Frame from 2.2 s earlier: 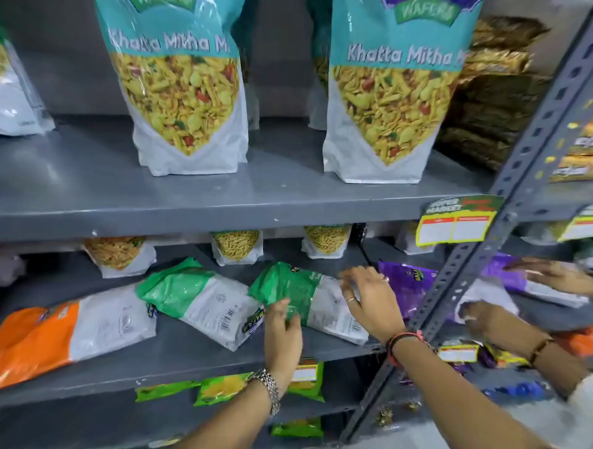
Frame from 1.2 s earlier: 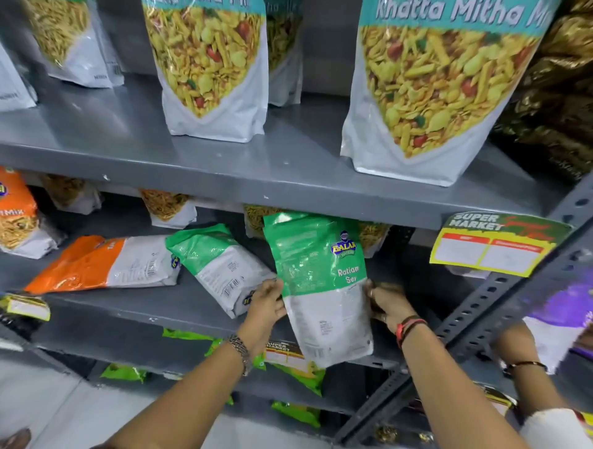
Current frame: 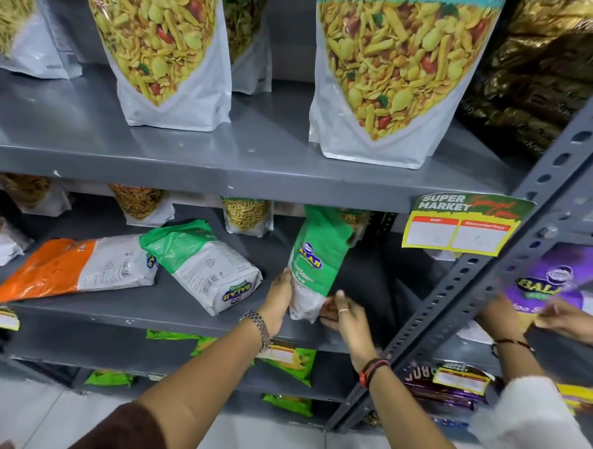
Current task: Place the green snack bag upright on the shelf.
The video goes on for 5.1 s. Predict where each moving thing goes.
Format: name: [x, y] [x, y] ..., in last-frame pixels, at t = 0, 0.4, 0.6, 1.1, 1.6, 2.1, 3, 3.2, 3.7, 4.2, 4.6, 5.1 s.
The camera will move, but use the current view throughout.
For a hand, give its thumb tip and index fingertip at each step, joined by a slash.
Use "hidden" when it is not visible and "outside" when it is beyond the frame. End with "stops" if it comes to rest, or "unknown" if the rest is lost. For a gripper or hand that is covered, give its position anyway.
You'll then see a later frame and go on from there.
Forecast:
green and white Balaji Ratlami Sev bag: [317, 263] [316, 265] [316, 263] [333, 258] [360, 268] stops
green and white Balaji Ratlami Sev bag: [201, 265] [201, 265] [201, 265] [201, 265] [201, 265] [197, 263] [198, 245] [200, 245] [201, 246] [206, 247] [201, 242] [209, 239]
left hand: [288, 269]/[299, 274] [290, 297]/[298, 302] [302, 300]/[304, 296] [288, 270]/[300, 269] [262, 318]/[269, 314] [176, 274]/[190, 288] [168, 241]/[180, 248] [174, 255]/[176, 254] [184, 238]/[206, 251] [171, 275]/[182, 283] [174, 258]/[192, 264] [169, 257]/[182, 262]
right hand: [338, 292]/[324, 305] [364, 263]/[349, 266] [357, 239]/[341, 249] [378, 283]/[356, 275] [292, 297]/[286, 297] [234, 245]/[245, 252] [241, 266]/[237, 262] [241, 256]/[235, 262] [197, 281]/[188, 283] [247, 235]/[250, 242] [252, 231]/[234, 235] [231, 277]/[226, 283]

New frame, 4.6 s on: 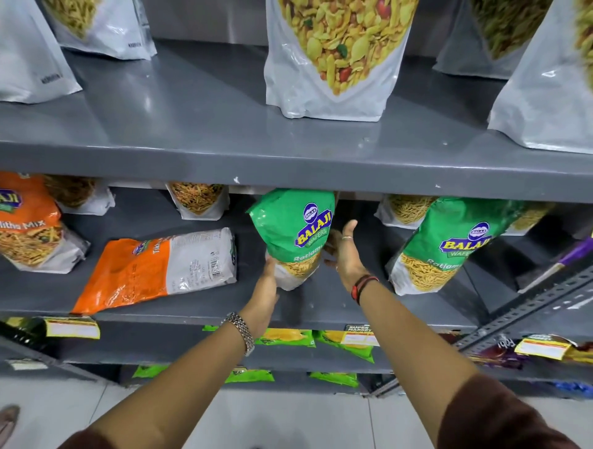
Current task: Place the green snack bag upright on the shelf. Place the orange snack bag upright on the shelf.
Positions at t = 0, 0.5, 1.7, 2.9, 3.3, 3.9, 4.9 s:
green and white Balaji Ratlami Sev bag: [296, 236] [309, 232] stops
orange and white Balaji Tikha Mitha Mix bag: [159, 268] [159, 268] [142, 255] [151, 233] [153, 238] [143, 233] [145, 224]
left hand: [270, 255]/[277, 258] [264, 254]/[267, 257] [99, 266]/[115, 269] [110, 231]/[140, 240] [117, 224]/[151, 240] [123, 265]/[143, 265] [50, 262]/[72, 266]
right hand: [354, 221]/[322, 225] [333, 270]/[320, 275] [169, 234]/[174, 231] [183, 249]/[164, 260] [167, 252]/[153, 268] [176, 198]/[154, 208] [149, 281]/[153, 280]

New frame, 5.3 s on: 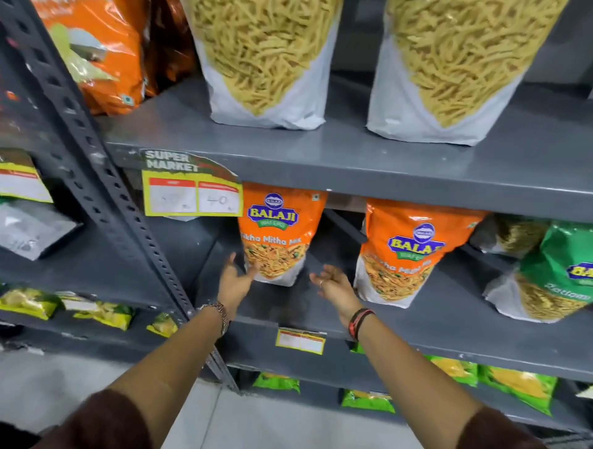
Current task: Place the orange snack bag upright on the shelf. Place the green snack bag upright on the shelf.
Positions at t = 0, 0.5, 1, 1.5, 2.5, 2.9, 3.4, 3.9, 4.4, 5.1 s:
green and white Balaji Ratlami Sev bag: [551, 276] [551, 276] [551, 276] [551, 276] [551, 276] [551, 276] [551, 276] [565, 272] [572, 277] [556, 277]
left hand: [259, 263]/[234, 254] [257, 262]/[250, 247] [250, 283]/[244, 276] [322, 310]/[319, 298] [373, 314]/[367, 282] [381, 319]/[379, 310] [507, 318]/[471, 285] [533, 332]/[513, 288] [526, 325]/[510, 308] outside
right hand: [310, 276]/[321, 268] [291, 260]/[293, 258] [305, 276]/[308, 275] [412, 302]/[421, 304] [425, 291]/[423, 281] [479, 322]/[475, 314] [582, 312]/[589, 296] [589, 311]/[580, 294] outside outside

